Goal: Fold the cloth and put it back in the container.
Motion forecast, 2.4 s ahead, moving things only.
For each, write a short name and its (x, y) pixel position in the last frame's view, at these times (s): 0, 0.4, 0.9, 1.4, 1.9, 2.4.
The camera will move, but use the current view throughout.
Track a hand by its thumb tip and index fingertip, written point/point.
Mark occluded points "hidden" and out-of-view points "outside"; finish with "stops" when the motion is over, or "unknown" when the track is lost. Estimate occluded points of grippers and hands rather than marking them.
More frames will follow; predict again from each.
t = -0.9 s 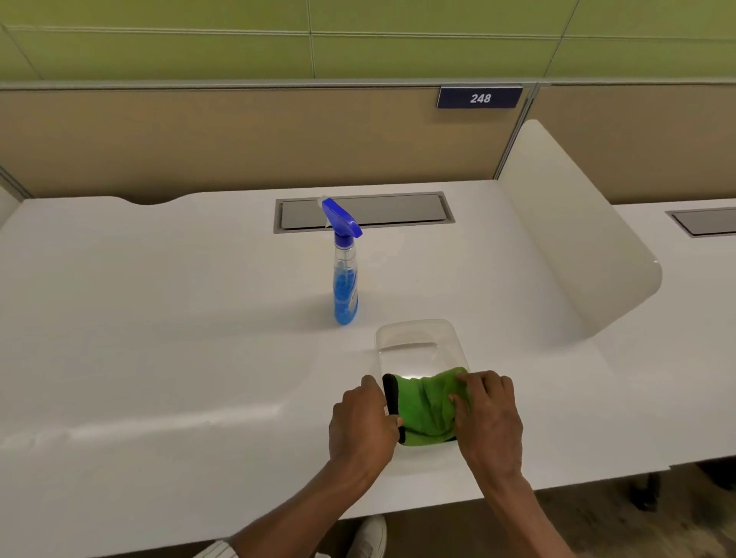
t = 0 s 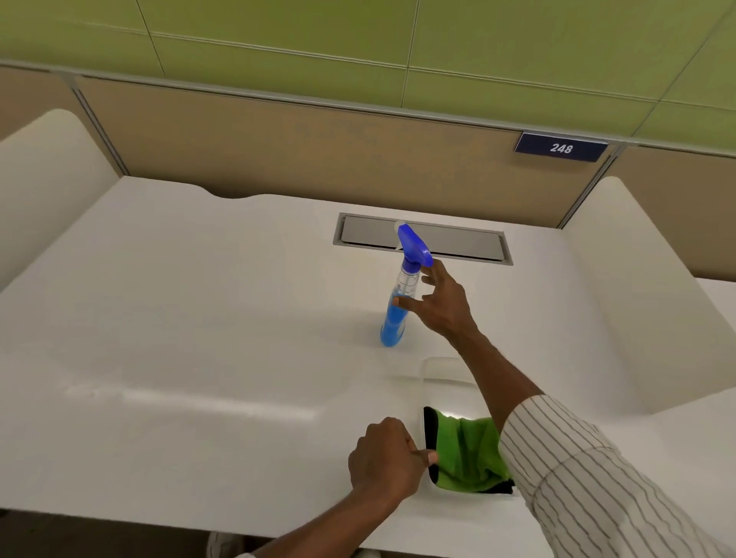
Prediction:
blue spray bottle: (403, 297) (401, 296) (484, 286) (489, 363) (474, 368) (473, 368)
right hand: (393, 297)/(419, 264) (391, 291)/(408, 271) (467, 280)/(505, 263) (468, 351)/(510, 344) (453, 356)/(495, 350) (452, 368)/(503, 362)

